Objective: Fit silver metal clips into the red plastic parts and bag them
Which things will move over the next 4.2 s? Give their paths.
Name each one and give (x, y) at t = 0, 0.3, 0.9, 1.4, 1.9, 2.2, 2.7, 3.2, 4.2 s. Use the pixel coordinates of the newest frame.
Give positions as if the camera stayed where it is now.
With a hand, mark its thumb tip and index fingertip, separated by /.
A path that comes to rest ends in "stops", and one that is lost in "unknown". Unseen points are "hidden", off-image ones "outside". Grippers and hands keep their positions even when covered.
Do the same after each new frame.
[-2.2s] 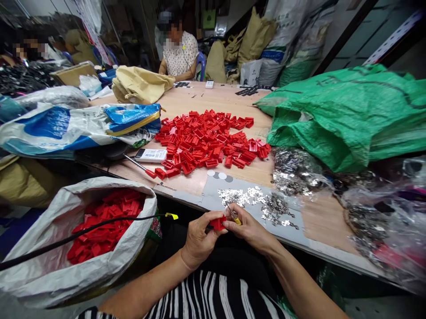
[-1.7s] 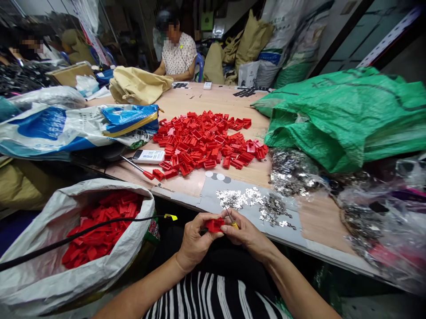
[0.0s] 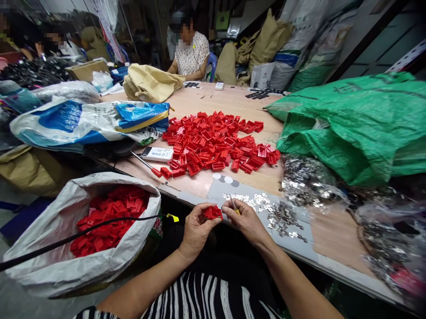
small yellow-handled screwdriver: (235, 207) (236, 211) (234, 213) (234, 215) (236, 217) (233, 213) (228, 212) (221, 213) (225, 217)
left hand: (220, 218)/(215, 206) (221, 221)/(217, 207) (221, 220)/(219, 207) (222, 223)/(221, 209) (223, 222)/(221, 209) (227, 222)/(225, 205) (217, 212)/(218, 199) (217, 213)/(222, 202) (212, 207)/(209, 200)
right hand: (222, 206)/(225, 211) (222, 209)/(227, 215) (221, 209)/(226, 215) (220, 213)/(229, 220) (224, 214)/(231, 220) (221, 211)/(230, 218) (228, 214)/(224, 210) (225, 215)/(220, 215) (227, 214)/(220, 203)

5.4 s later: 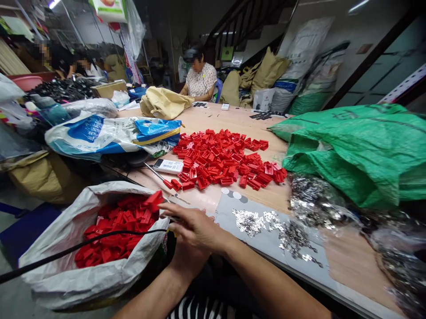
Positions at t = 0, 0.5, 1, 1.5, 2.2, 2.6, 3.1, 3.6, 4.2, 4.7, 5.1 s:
red plastic part: hidden hidden (213, 219) (227, 229) (224, 226) (224, 228) (229, 231) (226, 230) (231, 233) (232, 242) (232, 249)
small yellow-handled screwdriver: hidden hidden (226, 229) (275, 214) (278, 209) (269, 219) (245, 231) (249, 228) (253, 232) (250, 240) (248, 248)
silver metal clip: hidden hidden hidden hidden hidden (256, 218) (238, 227) (236, 225) (238, 230) hidden hidden
left hand: (190, 216)/(202, 210) (192, 216)/(206, 214) (217, 221)/(215, 211) (229, 228)/(227, 221) (232, 233)/(227, 221) (232, 234)/(228, 220) (238, 239)/(235, 224) (233, 237)/(230, 222) (237, 240)/(235, 225) (239, 250)/(239, 235) (237, 258)/(234, 242)
right hand: (173, 223)/(162, 212) (228, 190)/(222, 186) (224, 233)/(213, 228) (273, 216)/(274, 218) (271, 211)/(270, 213) (257, 217)/(256, 219) (241, 230)/(239, 234) (242, 228)/(236, 229) (239, 230)/(243, 234) (240, 239)/(242, 239) (243, 250)/(241, 248)

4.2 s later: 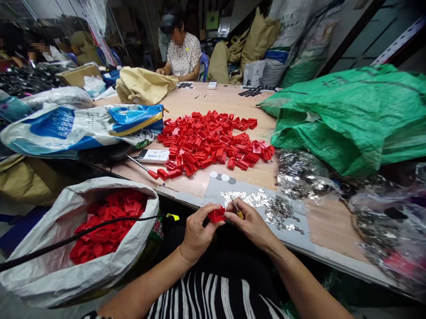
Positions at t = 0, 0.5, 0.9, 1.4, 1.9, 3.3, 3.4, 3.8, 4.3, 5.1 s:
red plastic part: (216, 214) (219, 223) (218, 229) (203, 213) (208, 211) (212, 204) (214, 205) stops
small yellow-handled screwdriver: (238, 211) (235, 219) (233, 227) (225, 195) (234, 190) (230, 206) (232, 209) (226, 213) (225, 213) (224, 210)
left hand: (223, 221)/(221, 207) (225, 229)/(225, 215) (223, 237)/(221, 222) (207, 216)/(203, 205) (210, 213)/(207, 199) (220, 212)/(217, 199) (220, 212)/(220, 200) (220, 212)/(225, 200) (221, 212)/(225, 201) (221, 212)/(223, 203)
right hand: (225, 211)/(230, 214) (225, 219)/(229, 219) (228, 230)/(228, 227) (229, 199)/(225, 199) (233, 195)/(231, 196) (231, 210)/(222, 203) (231, 212)/(223, 204) (230, 215)/(224, 213) (229, 214)/(224, 213) (226, 212)/(223, 213)

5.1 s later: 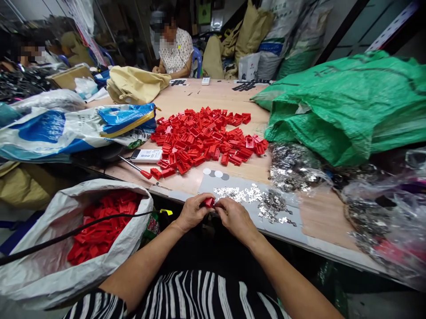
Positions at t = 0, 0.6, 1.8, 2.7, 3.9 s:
red plastic part: (209, 203) (210, 203) (210, 204) (210, 203) (197, 209)
small yellow-handled screwdriver: (217, 206) (220, 210) (219, 210) hidden (209, 211)
left hand: (214, 209)/(216, 200) (214, 209)/(216, 199) (214, 210)/(217, 198) (215, 210)/(217, 199) (191, 201)/(192, 203)
right hand: (220, 209)/(217, 209) (223, 211)/(219, 212) (223, 211)/(219, 212) (221, 211)/(217, 209) (200, 212)/(197, 207)

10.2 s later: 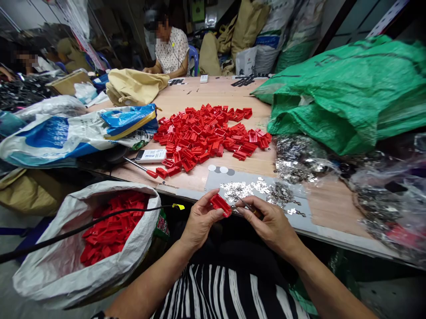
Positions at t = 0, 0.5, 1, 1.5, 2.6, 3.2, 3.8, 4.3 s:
red plastic part: (220, 206) (224, 213) (226, 220) (224, 216) (225, 216) (226, 219) (225, 218) (227, 221)
small yellow-handled screwdriver: (250, 208) (242, 205) (238, 211) (245, 204) (242, 204) (240, 207) (245, 204) (243, 209)
left hand: (224, 209)/(218, 190) (220, 205)/(230, 202) (223, 209)/(232, 213) (221, 206)/(230, 200) (221, 206)/(230, 201) (223, 209)/(231, 205) stops
right hand: (240, 207)/(237, 206) (238, 205)/(230, 203) (236, 211)/(228, 212) (235, 206)/(235, 210) (234, 204)/(240, 211) (234, 208)/(237, 214) (232, 205)/(239, 211) (230, 211)/(239, 213)

